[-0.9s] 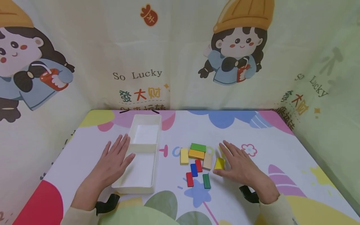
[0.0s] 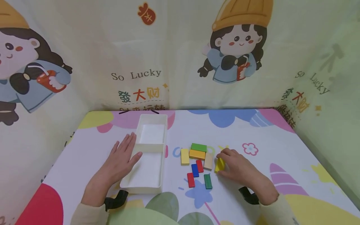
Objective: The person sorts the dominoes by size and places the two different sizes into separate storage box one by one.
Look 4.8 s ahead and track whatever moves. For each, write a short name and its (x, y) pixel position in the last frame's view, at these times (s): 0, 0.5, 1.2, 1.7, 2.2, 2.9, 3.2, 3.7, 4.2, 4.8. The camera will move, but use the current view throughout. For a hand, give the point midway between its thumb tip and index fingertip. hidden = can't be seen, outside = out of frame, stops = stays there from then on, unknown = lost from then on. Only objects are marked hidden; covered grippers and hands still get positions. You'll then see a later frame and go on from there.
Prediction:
bright yellow large domino: (220, 164) (222, 164) (221, 160) (221, 158) (210, 155) (190, 153) (176, 153) (161, 154) (153, 154) (150, 158)
right hand: (218, 168) (219, 168) (219, 162) (220, 160) (210, 157) (186, 155) (171, 155) (154, 157) (146, 160) (145, 165)

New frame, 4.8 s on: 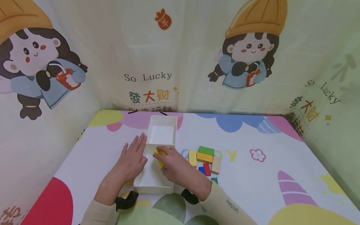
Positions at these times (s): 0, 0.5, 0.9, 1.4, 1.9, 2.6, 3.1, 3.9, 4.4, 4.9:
right hand: (155, 165) (158, 168) (158, 169) (158, 167) (160, 167) (157, 171) (159, 172) (161, 171) (161, 185) (161, 188)

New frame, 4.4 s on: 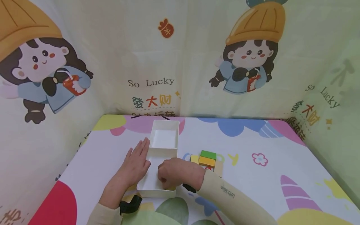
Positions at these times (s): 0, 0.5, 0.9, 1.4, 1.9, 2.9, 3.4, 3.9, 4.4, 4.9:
plain wood large domino: (218, 169) (218, 169) (218, 169) hidden hidden (219, 168) (221, 165) (226, 164) (223, 162) (224, 161)
right hand: (164, 188) (164, 191) (159, 179) (179, 167) (206, 163) (215, 174) (219, 169) (223, 167) stops

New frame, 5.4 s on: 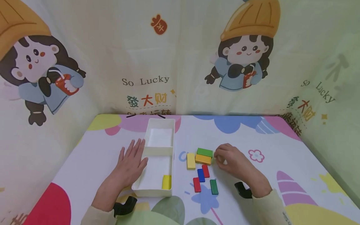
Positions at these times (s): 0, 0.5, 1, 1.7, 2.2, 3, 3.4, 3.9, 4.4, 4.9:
plain wood large domino: (220, 160) (215, 159) (203, 157) (169, 166) (158, 173) hidden hidden hidden (158, 182) (158, 182)
right hand: (215, 163) (210, 164) (197, 162) (164, 172) (154, 177) (149, 188) (151, 191) (152, 194) (172, 173) (203, 159)

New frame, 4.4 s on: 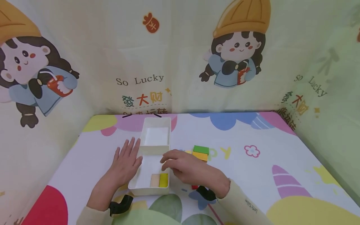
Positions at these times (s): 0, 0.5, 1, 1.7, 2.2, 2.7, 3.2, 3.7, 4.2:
light green large domino: (201, 150) (201, 150) (198, 148) (206, 151) (212, 151) (215, 153) stops
right hand: (168, 171) (198, 156) (196, 157) (206, 152) (210, 153) (211, 154) (210, 156) (210, 160) (210, 160)

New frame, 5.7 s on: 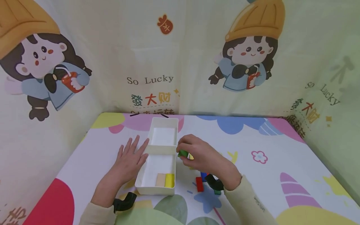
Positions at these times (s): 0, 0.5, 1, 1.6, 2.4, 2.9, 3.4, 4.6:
light green large domino: (183, 154) (170, 160) (157, 169) (151, 177) (152, 181) stops
right hand: (180, 158) (166, 165) (152, 175) (146, 184) (149, 187) (155, 177) (175, 164) (209, 153)

